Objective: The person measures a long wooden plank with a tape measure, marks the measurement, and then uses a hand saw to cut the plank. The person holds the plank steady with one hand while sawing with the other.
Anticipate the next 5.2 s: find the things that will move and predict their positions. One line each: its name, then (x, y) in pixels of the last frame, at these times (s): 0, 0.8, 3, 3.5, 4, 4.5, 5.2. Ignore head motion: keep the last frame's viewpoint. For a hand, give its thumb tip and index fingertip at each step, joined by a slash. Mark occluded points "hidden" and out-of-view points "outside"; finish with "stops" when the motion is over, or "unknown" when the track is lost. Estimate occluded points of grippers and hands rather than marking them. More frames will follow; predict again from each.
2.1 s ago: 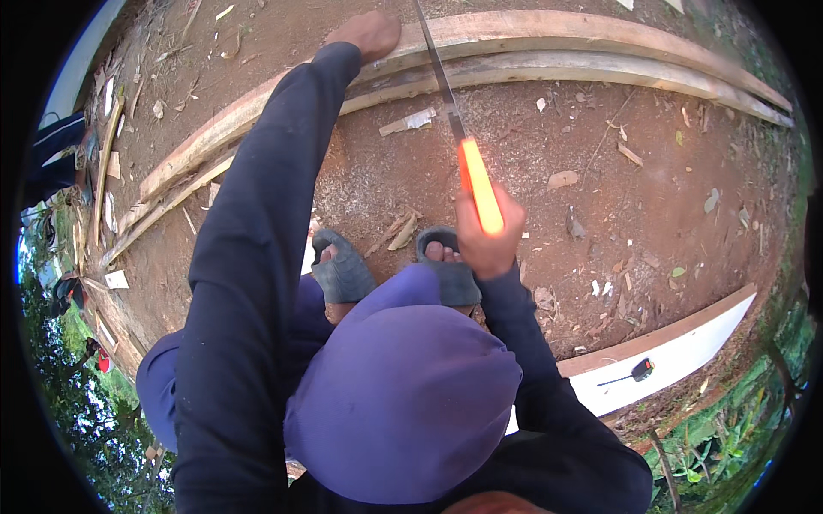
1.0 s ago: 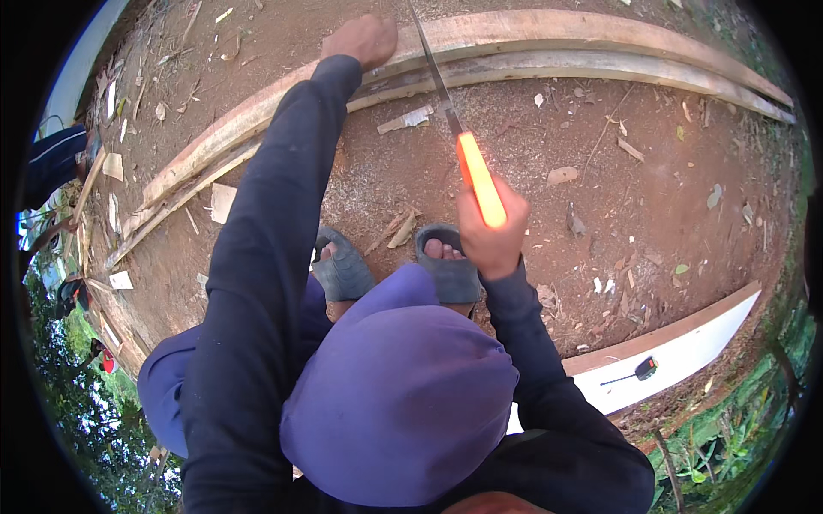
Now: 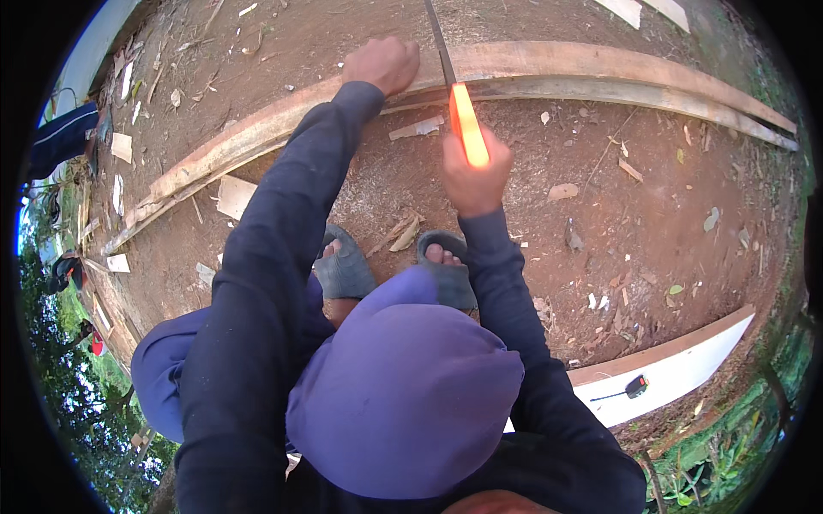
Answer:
hand saw with orange handle: (455, 87) (448, 72) (454, 168) (452, 164) (453, 198) (459, 202) (462, 144)
long reddish wooden plank: (430, 68) (429, 66) (416, 78) (415, 72) (399, 69) (399, 65) (422, 74)
left hand: (409, 50)/(395, 66) (412, 44)/(395, 61) (406, 58)/(393, 72) (398, 50)/(384, 67) (390, 42)/(367, 55) (387, 44)/(366, 56) (400, 50)/(383, 66)
right hand: (460, 159)/(463, 168) (445, 118)/(452, 131) (459, 203)/(462, 199) (460, 221)/(463, 219) (450, 257)/(457, 247) (464, 263)/(465, 243) (456, 209)/(460, 208)

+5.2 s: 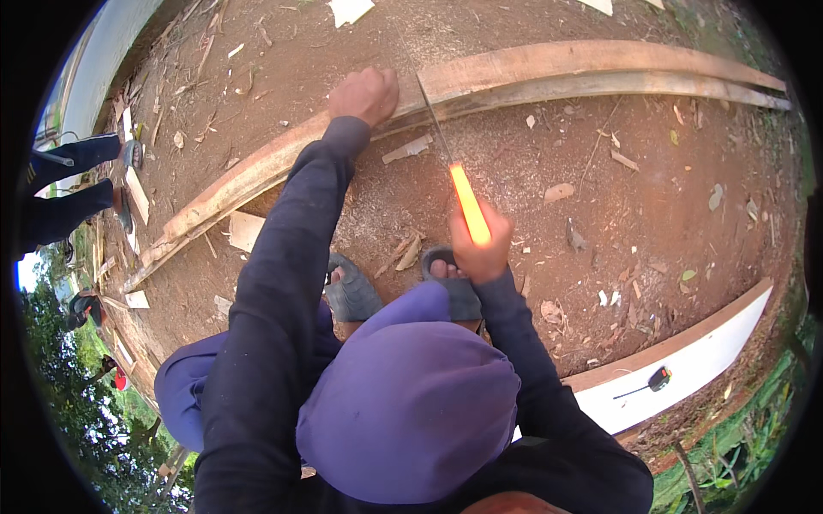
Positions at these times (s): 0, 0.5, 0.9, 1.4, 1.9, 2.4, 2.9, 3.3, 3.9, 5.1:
hand saw with orange handle: (451, 159) (464, 211) (452, 174) (475, 212) (462, 183) (438, 100) (425, 80) (428, 79) (468, 197) (459, 183)
left hand: (382, 74)/(370, 92) (384, 76)/(376, 96) (385, 73)/(378, 92) stops
right hand: (453, 223)/(458, 221) (474, 264)/(476, 258) (470, 237)/(470, 234) (482, 267)/(480, 250) (475, 237)/(474, 222) (455, 170)/(454, 176) (454, 158)/(450, 163) (454, 160)/(453, 164) (475, 255)/(472, 250) (473, 239)/(471, 230)

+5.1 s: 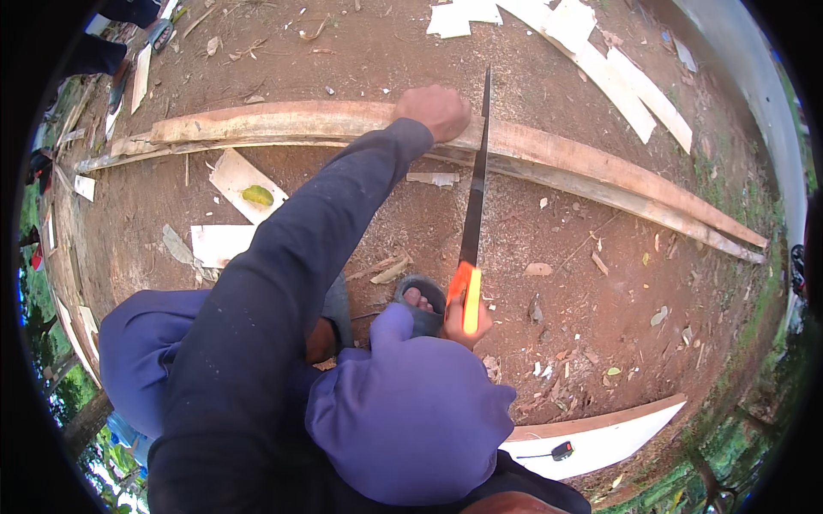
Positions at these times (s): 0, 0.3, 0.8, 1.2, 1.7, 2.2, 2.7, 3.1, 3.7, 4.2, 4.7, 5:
hand saw with orange handle: (472, 231) (489, 151) (480, 214) (482, 200) (467, 245) (478, 204) (488, 158) (492, 164) (472, 246) (463, 262) (472, 223) (461, 259)
long reddish wooden plank: (473, 132) (475, 135) (477, 135) (476, 135) (467, 133) (472, 133) (475, 131) (474, 132) (453, 129) (447, 122) stops
left hand: (463, 105)/(446, 117) (464, 103)/(446, 114) (464, 105)/(444, 115) (465, 106)/(445, 117) (458, 104)/(438, 114) (460, 97)/(440, 110) (467, 101)/(448, 111) (464, 101)/(443, 110) (454, 100)/(429, 109) (447, 101)/(418, 107) stops
right hand: (462, 284)/(463, 275) (473, 219)/(471, 221) (464, 264)/(463, 261) (468, 258)/(468, 254) (456, 295)/(456, 288) (465, 255)/(466, 259) (473, 216)/(474, 224) (479, 233)/(478, 240) (457, 289)/(460, 285) (447, 316)/(463, 291) (460, 260)/(461, 261) (447, 307)/(461, 287)

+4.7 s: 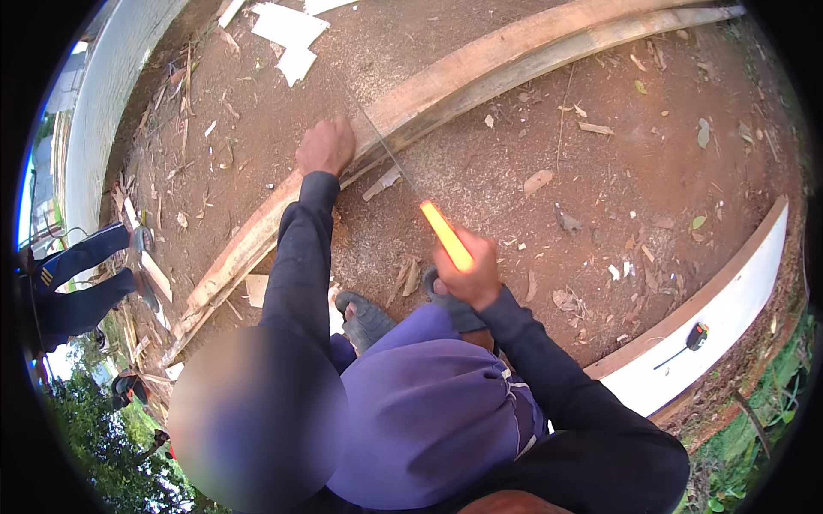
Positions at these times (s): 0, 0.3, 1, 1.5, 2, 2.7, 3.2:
hand saw with orange handle: (419, 200) (439, 234) (390, 147) (426, 201) (451, 232) (400, 142) (561, 150)
left hand: (340, 119)/(331, 137) (337, 122)/(330, 141) (342, 120)/(337, 136) (340, 118)/(339, 138) (341, 124)/(340, 145) (344, 117)/(345, 139) (373, 80)/(360, 78)
right hand: (433, 238)/(437, 236) (458, 282)/(457, 257) (414, 201)/(422, 207) (451, 249)/(453, 250) (473, 285)/(469, 277) (434, 201)/(441, 209) (556, 237)/(561, 235)

